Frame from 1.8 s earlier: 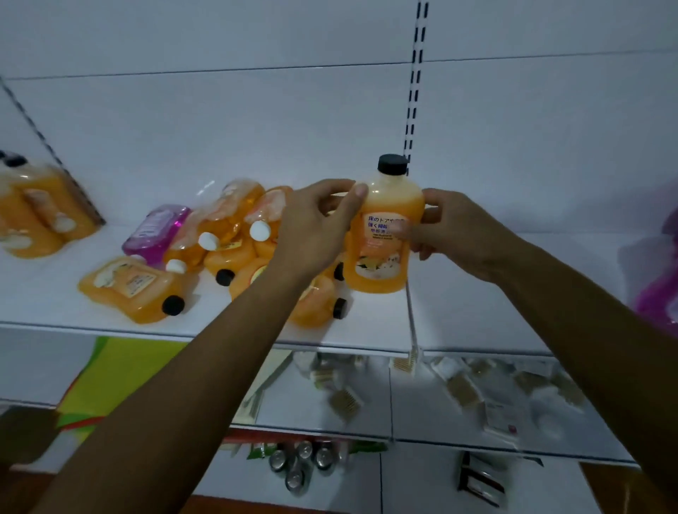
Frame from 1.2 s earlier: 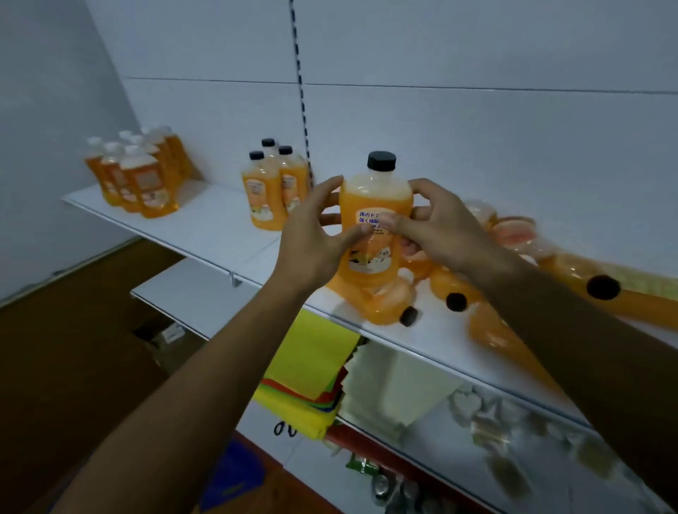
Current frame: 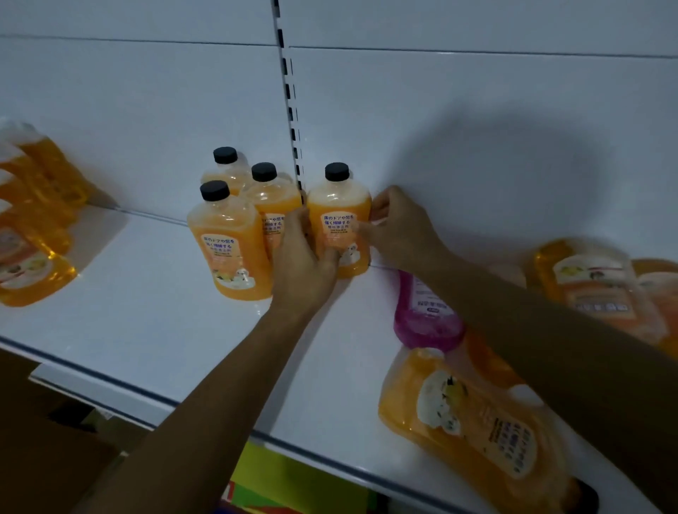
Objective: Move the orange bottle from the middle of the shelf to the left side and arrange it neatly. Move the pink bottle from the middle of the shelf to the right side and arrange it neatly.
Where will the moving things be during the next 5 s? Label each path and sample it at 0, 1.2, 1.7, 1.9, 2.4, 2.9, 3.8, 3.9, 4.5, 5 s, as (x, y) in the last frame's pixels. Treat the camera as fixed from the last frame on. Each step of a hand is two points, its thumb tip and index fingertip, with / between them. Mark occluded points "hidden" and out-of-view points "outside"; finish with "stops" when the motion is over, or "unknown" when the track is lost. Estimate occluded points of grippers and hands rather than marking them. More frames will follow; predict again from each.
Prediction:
pink bottle with white cap: (426, 313) (428, 301) (426, 272) (452, 222) (656, 250) outside outside outside outside outside
left hand: (340, 239)/(318, 207) (427, 286)/(411, 252) (408, 244)/(407, 255) (389, 215)/(407, 213) (650, 267)/(601, 206) outside outside outside outside outside
right hand: (354, 222)/(372, 210) (448, 301)/(422, 255) (431, 301)/(428, 232) (458, 230)/(481, 175) outside unknown

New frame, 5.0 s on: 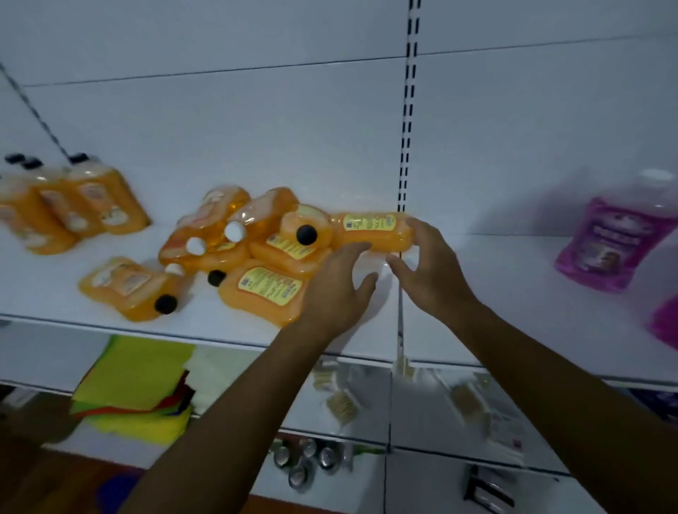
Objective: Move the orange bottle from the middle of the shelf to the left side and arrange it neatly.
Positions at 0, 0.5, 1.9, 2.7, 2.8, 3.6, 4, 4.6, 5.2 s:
orange bottle with black cap: (305, 226) (307, 227) (88, 251) (40, 213) (52, 211) (69, 200) stops
orange bottle with black cap: (131, 288) (131, 288) (131, 288) (131, 288) (131, 288) (131, 288) (131, 288) (131, 290) (37, 261)
left hand: (374, 273)/(367, 245) (294, 244)/(294, 202) (100, 274)/(61, 234) (49, 227)/(23, 205) (60, 223)/(37, 203) (68, 250)/(35, 217) (89, 287)/(77, 247) (113, 306)/(110, 263) (31, 284)/(38, 262)
right hand: (387, 255)/(404, 216) (308, 245)/(319, 204) (58, 212)/(62, 180) (16, 193)/(24, 175) (26, 195)/(38, 176) (55, 212)/(80, 186) (94, 263)/(126, 231) (120, 321)/(159, 279) (11, 262)/(59, 223)

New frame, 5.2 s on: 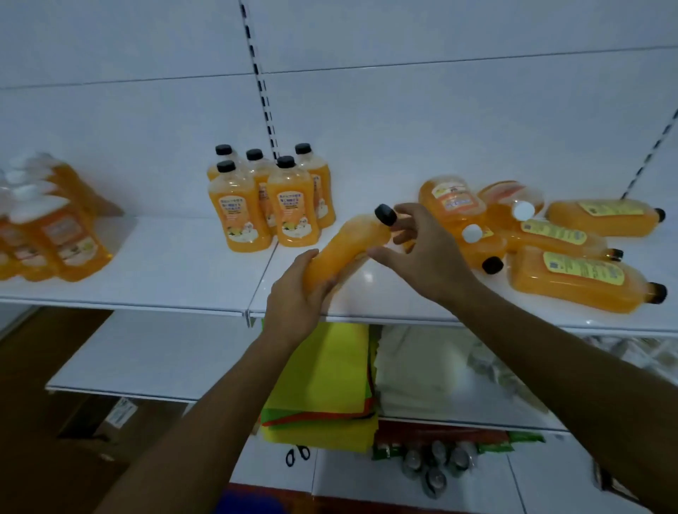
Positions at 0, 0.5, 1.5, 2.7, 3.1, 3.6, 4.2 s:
orange bottle with black cap: (347, 249) (298, 228) (296, 220) stops
orange bottle with white cap: (511, 201) (511, 201) (511, 201) (512, 196) (489, 176) (271, 241) (73, 263)
left hand: (335, 274)/(316, 253) (290, 247)/(286, 237) (313, 258)/(302, 248) (525, 199)/(509, 179) (498, 160)/(489, 155) (238, 219)/(231, 228) (20, 237)/(11, 232)
right hand: (365, 247)/(389, 207) (306, 215)/(310, 175) (332, 231)/(335, 192) (530, 217)/(542, 178) (504, 220)/(537, 162) (287, 290)/(301, 225) (82, 303)/(103, 261)

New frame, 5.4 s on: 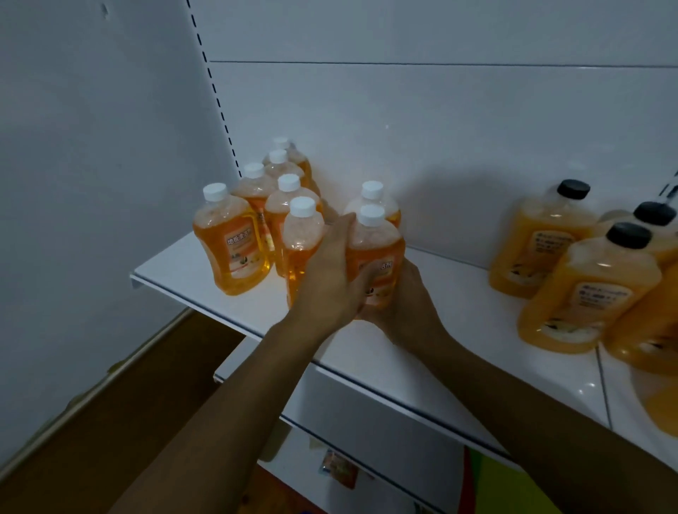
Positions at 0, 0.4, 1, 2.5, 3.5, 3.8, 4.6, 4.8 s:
orange bottle with white cap: (373, 260) (387, 236) (386, 234) hidden hidden (380, 227) stops
left hand: (379, 258)/(357, 209) (386, 231)/(364, 193) (383, 227)/(363, 188) outside outside outside outside/(655, 469) (585, 506)/(520, 422)

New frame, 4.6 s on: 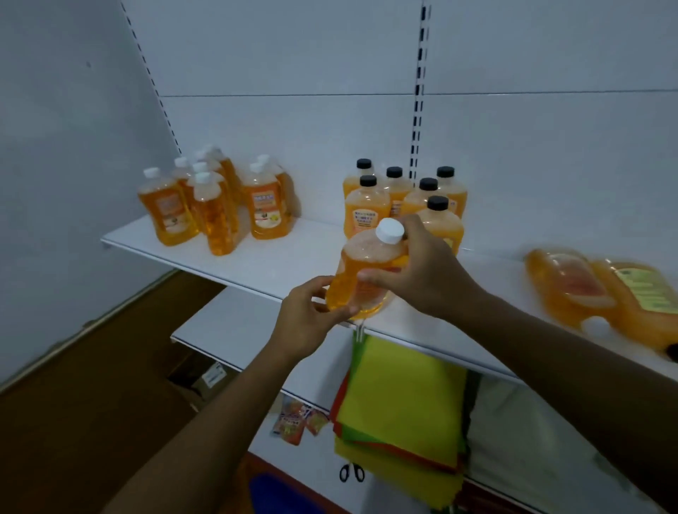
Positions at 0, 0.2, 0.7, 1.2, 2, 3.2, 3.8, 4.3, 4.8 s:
orange bottle with white cap: (368, 271) (308, 261) (235, 236) (219, 226) (223, 223) (207, 219) stops
orange bottle with white cap: (569, 288) (569, 288) (569, 288) (569, 288) (569, 288) (569, 288) (569, 288) (561, 283) (589, 285)
left hand: (357, 306)/(346, 281) (300, 292)/(292, 270) (232, 259)/(220, 253) (217, 245)/(214, 243) (216, 242)/(213, 242) (481, 392)/(468, 352) (547, 300)/(549, 267) (542, 254)/(533, 239) (546, 294)/(553, 285)
right hand: (359, 274)/(384, 227) (299, 266)/(318, 220) (220, 231)/(231, 196) (202, 218)/(213, 184) (205, 217)/(220, 193) (549, 398)/(589, 352) (622, 345)/(641, 289) (573, 325)/(570, 272) (650, 259)/(635, 241)

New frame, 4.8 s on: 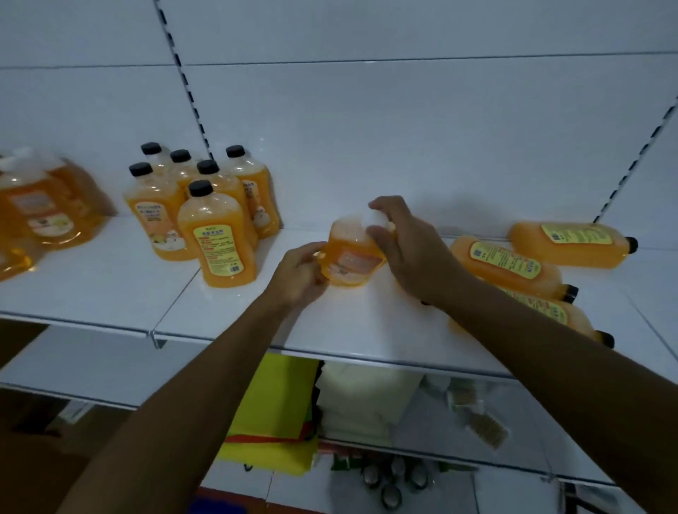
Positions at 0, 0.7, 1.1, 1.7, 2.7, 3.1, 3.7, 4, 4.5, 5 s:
orange bottle with white cap: (353, 252) (93, 334) outside (1, 239) outside outside outside hidden hidden hidden
left hand: (329, 266)/(339, 255) (108, 373)/(110, 349) outside (20, 262)/(7, 256) outside outside (135, 356)/(151, 326) (288, 401)/(287, 347) (379, 288)/(379, 253) (382, 256)/(393, 220)
right hand: (369, 223)/(370, 207) (57, 328)/(81, 265) outside outside outside outside (95, 336)/(137, 278) (272, 390)/(313, 321) (417, 310)/(432, 252) (418, 299)/(417, 245)

